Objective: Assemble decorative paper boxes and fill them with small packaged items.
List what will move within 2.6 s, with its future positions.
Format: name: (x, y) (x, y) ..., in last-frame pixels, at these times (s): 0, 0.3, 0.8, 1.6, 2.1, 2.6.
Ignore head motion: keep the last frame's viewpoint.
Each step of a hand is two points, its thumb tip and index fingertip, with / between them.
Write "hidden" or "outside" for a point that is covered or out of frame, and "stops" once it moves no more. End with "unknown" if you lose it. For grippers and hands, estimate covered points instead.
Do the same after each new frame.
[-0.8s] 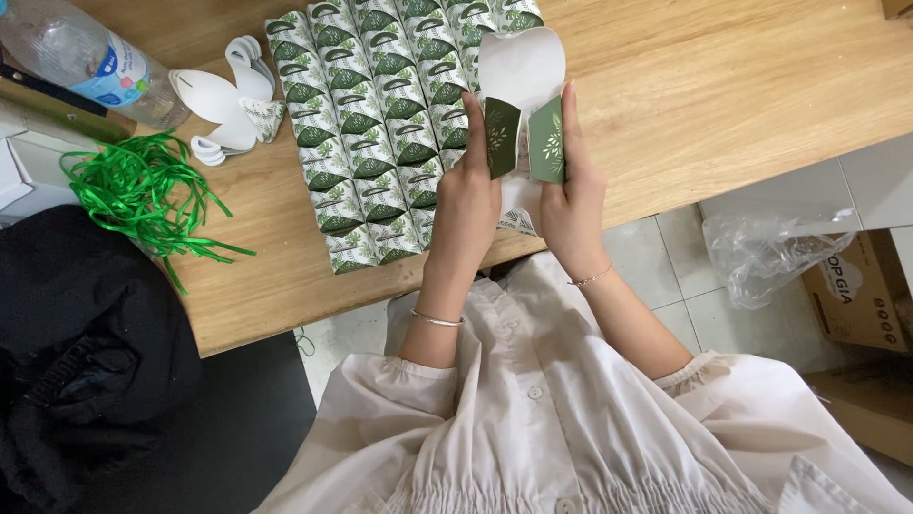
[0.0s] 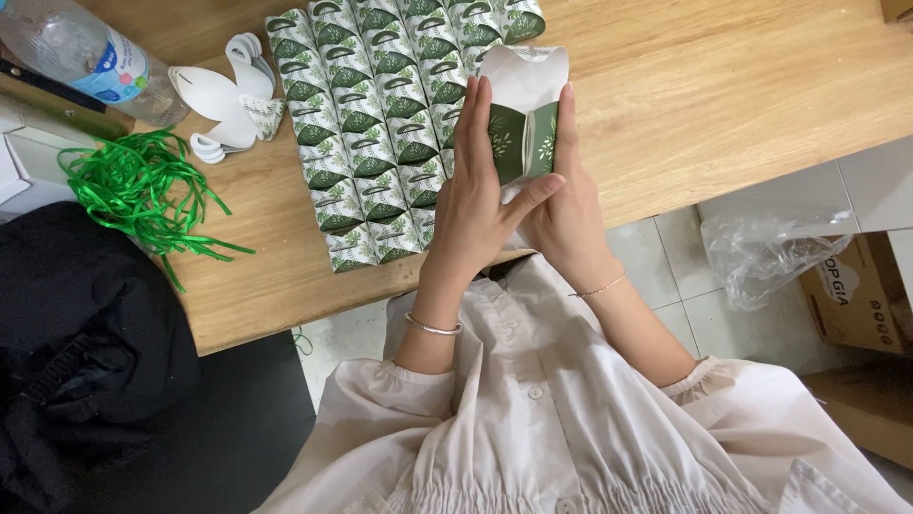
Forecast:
green and white leaf-print paper box: (524, 137) (522, 139) (514, 172) (528, 192) stops
left hand: (564, 188)/(474, 82) (539, 163)/(477, 83) (498, 172)/(495, 112) (533, 238)/(522, 138) (538, 221)/(530, 171) (521, 172)/(503, 161)
right hand: (524, 162)/(580, 97) (536, 170)/(579, 97) (565, 165)/(624, 50) (543, 171)/(542, 121) (541, 164)/(542, 129) (539, 152)/(538, 134)

